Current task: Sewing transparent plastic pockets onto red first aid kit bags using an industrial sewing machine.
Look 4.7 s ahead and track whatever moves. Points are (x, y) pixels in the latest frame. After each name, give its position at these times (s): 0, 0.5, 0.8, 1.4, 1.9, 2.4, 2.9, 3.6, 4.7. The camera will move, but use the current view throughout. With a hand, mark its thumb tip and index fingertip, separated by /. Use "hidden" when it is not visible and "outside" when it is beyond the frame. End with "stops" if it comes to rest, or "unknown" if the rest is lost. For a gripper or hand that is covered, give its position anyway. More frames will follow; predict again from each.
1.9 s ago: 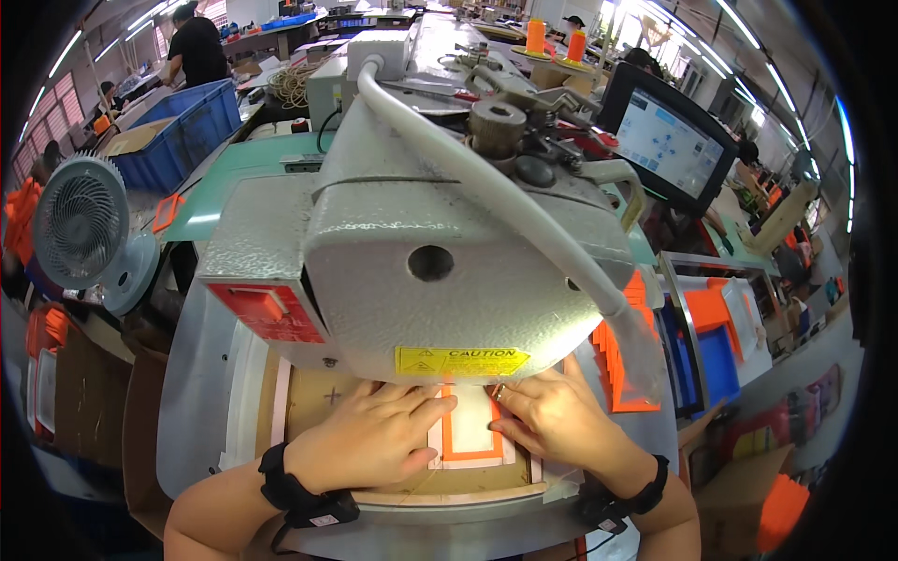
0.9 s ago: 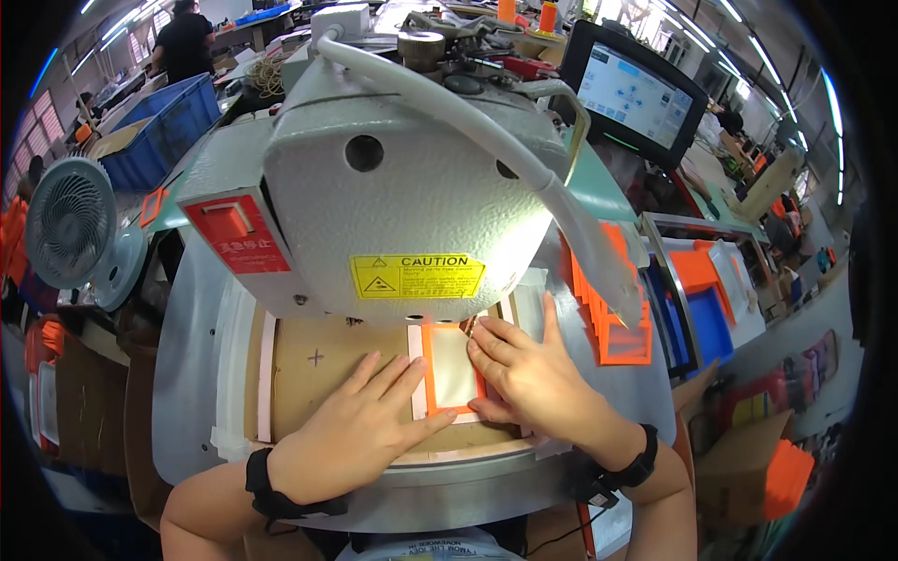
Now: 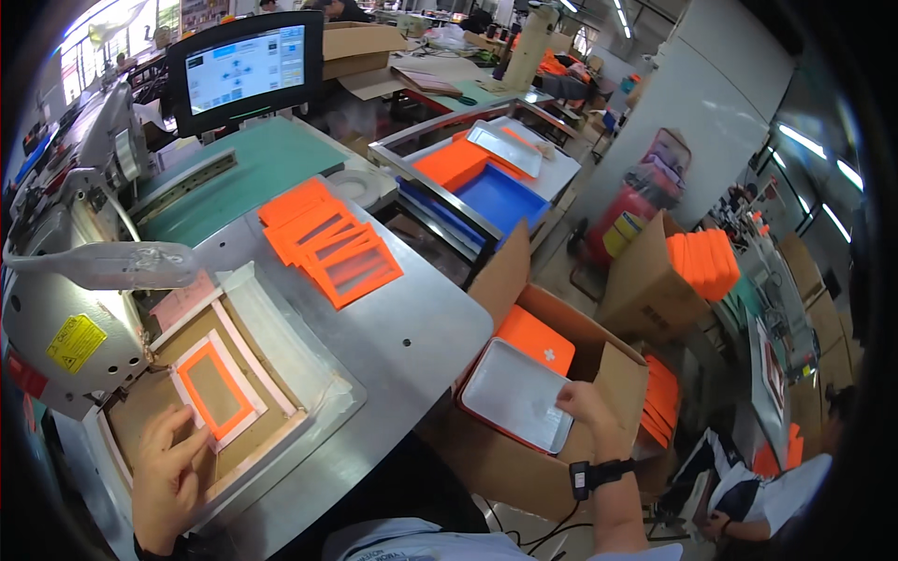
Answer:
orange first aid case shell with silver lining: (516, 396) (520, 391) (598, 346) (423, 291) (323, 491) (151, 416) (183, 428) (194, 419) (197, 412)
left hand: (188, 467)/(206, 435) (172, 456)/(188, 425) (178, 458)/(194, 424) (222, 478)/(208, 420) outside (120, 501)/(99, 476) (159, 518)/(151, 500) (182, 513)/(184, 487) (200, 480)/(176, 401)
right hand: (555, 407)/(560, 401) (515, 429)/(522, 422) (621, 353)/(621, 342) (530, 330)/(499, 313) (459, 371)/(458, 303) (256, 346)/(225, 323) (298, 388)/(264, 381) (306, 396)/(274, 386) (301, 423)/(275, 390)

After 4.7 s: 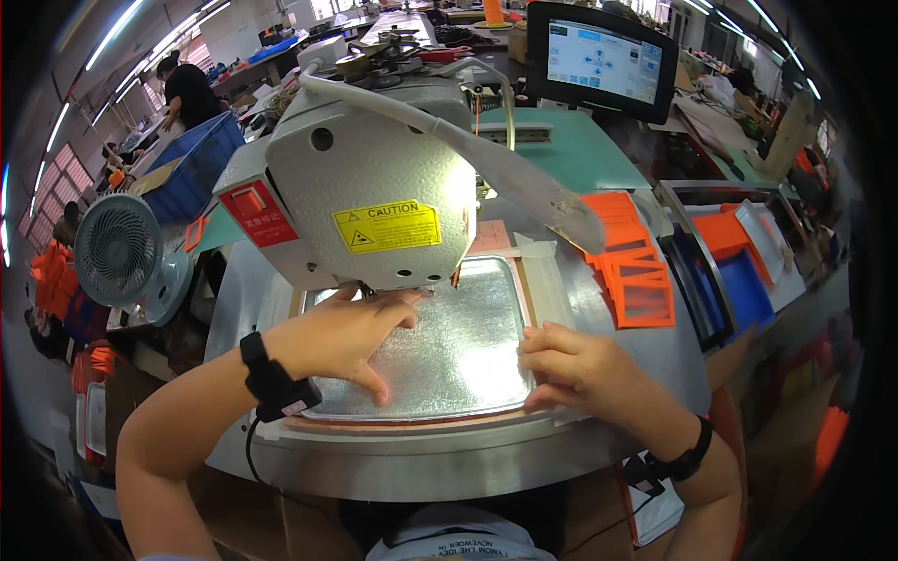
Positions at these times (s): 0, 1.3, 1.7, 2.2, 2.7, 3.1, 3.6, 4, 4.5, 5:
orange first aid case shell with silver lining: (421, 341) (437, 335) (421, 338) (418, 356) (413, 349) (416, 354) (409, 353) (403, 353) (367, 349) (378, 312)
left hand: (380, 399)/(407, 321) (388, 434)/(413, 345) (403, 430)/(433, 347) (417, 431)/(452, 354) (419, 428)/(452, 352) unknown
right hand: (530, 408)/(530, 368) (529, 343)/(536, 341) (533, 391)/(535, 343) (544, 396)/(524, 303) (546, 394)/(527, 302) (544, 400)/(526, 307) (539, 401)/(524, 308) (534, 402)/(520, 308) (492, 402)/(478, 308) (489, 363)/(485, 294)

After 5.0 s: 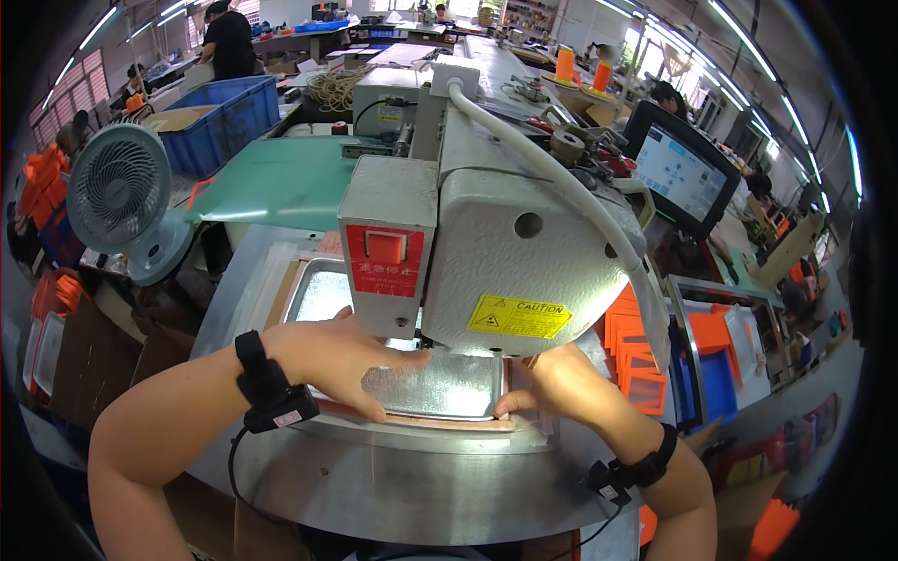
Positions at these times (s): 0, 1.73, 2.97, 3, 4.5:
orange first aid case shell with silver lining: (398, 348) (432, 390) (336, 381) (320, 370) (215, 337)
left hand: (382, 425)/(424, 359) (427, 462)/(433, 367) (347, 497)/(301, 413) (344, 479)/(304, 407) (211, 412)/(226, 378)
right hand: (497, 419)/(505, 353) (538, 433)/(547, 369) (459, 414)/(447, 372) (450, 418)/(438, 376) (437, 424)/(423, 406)

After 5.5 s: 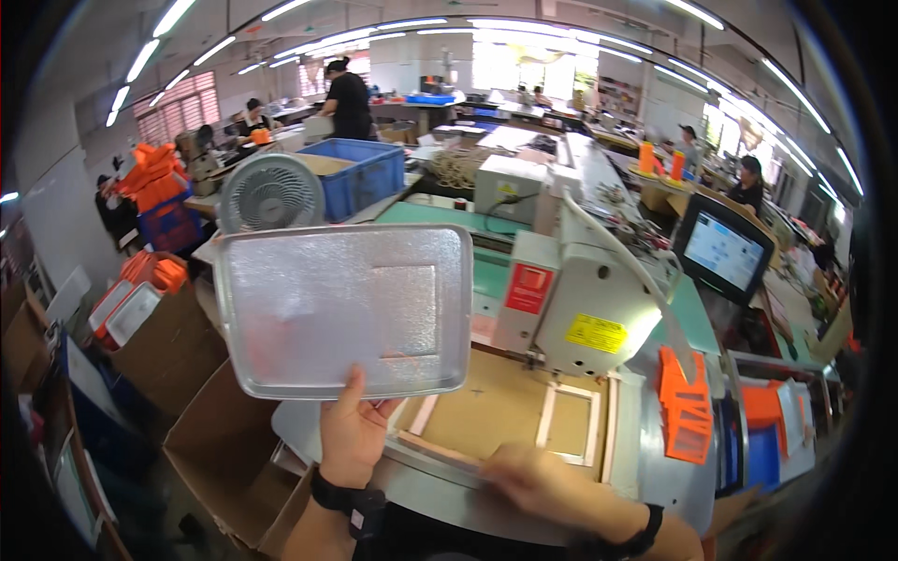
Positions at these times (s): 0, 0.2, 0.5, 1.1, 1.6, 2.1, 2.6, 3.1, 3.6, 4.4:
orange first aid case shell with silver lining: (344, 311) (327, 322) (298, 342) (392, 420) (401, 423) (163, 397) (269, 493) (279, 478) hidden hidden
left hand: (354, 368)/(356, 350) (337, 372)/(344, 358) (315, 374)/(304, 352) (330, 436)/(344, 430) (335, 443)/(348, 439) (180, 434)/(164, 424) (246, 502)/(222, 501) (226, 427)/(215, 414) (473, 476)/(507, 437) (461, 434)/(489, 395)
right hand: (488, 480)/(482, 472) (451, 545)/(431, 527) (486, 511)/(469, 490) (488, 493)/(473, 454) (490, 490)/(479, 459) (505, 489)/(490, 446) (507, 492)/(494, 465) (509, 520)/(496, 500) (650, 466)/(652, 454) (704, 455)/(715, 444)

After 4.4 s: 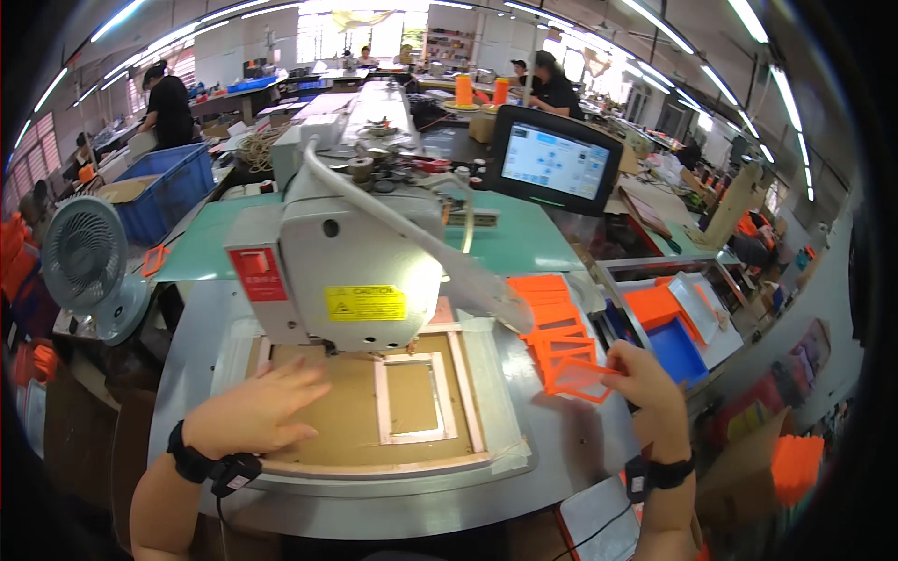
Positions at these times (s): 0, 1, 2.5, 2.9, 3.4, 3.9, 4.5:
orange-bordered clear plastic pocket: (582, 380) (423, 399) (416, 407) (414, 398) stops
left hand: (309, 439)/(323, 387) (367, 449)/(387, 414) (388, 446)/(394, 397) (375, 449)/(400, 410) (371, 457)/(405, 434) (376, 459)/(414, 427) (360, 441)/(390, 421)
right hand: (602, 381)/(612, 367) (426, 392)/(424, 362) (441, 410)/(440, 376) (444, 436)/(436, 362) (439, 440)/(437, 373) (430, 438)/(440, 369) (620, 427)/(606, 401)

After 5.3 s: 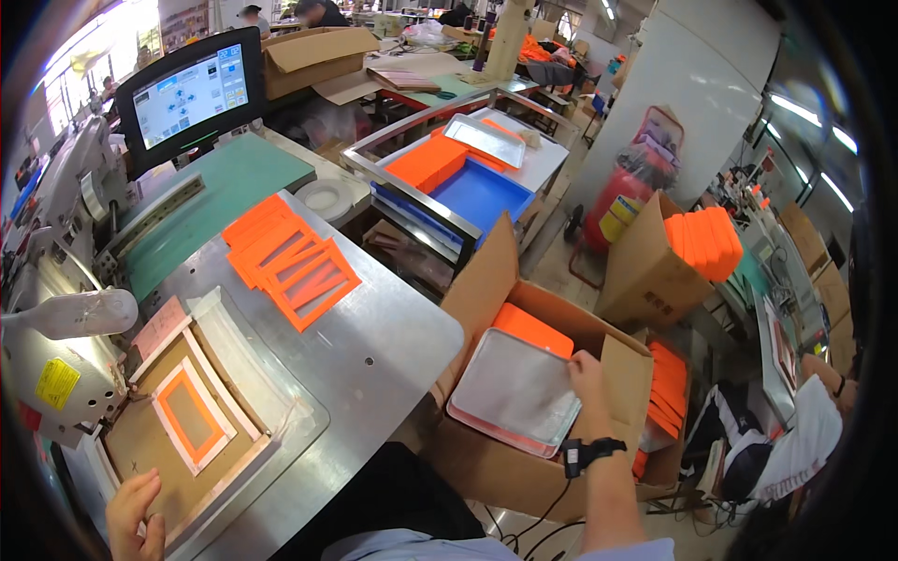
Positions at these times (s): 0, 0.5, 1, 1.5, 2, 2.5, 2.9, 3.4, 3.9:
orange first aid case shell with silver lining: (515, 388) (548, 281) (264, 407) (130, 441) (180, 462) (185, 440) (182, 436) (193, 441) (190, 438)
left hand: (157, 515)/(159, 485) (323, 559)/(331, 515) (261, 548)/(254, 543) unknown
right hand: (570, 363)/(571, 361) (584, 357)/(600, 316) (387, 525)/(388, 418) (224, 371)/(194, 341) (276, 381)/(226, 391) (259, 384)/(229, 384) (260, 387)/(226, 388) (275, 421)/(230, 389) (267, 431)/(224, 393)

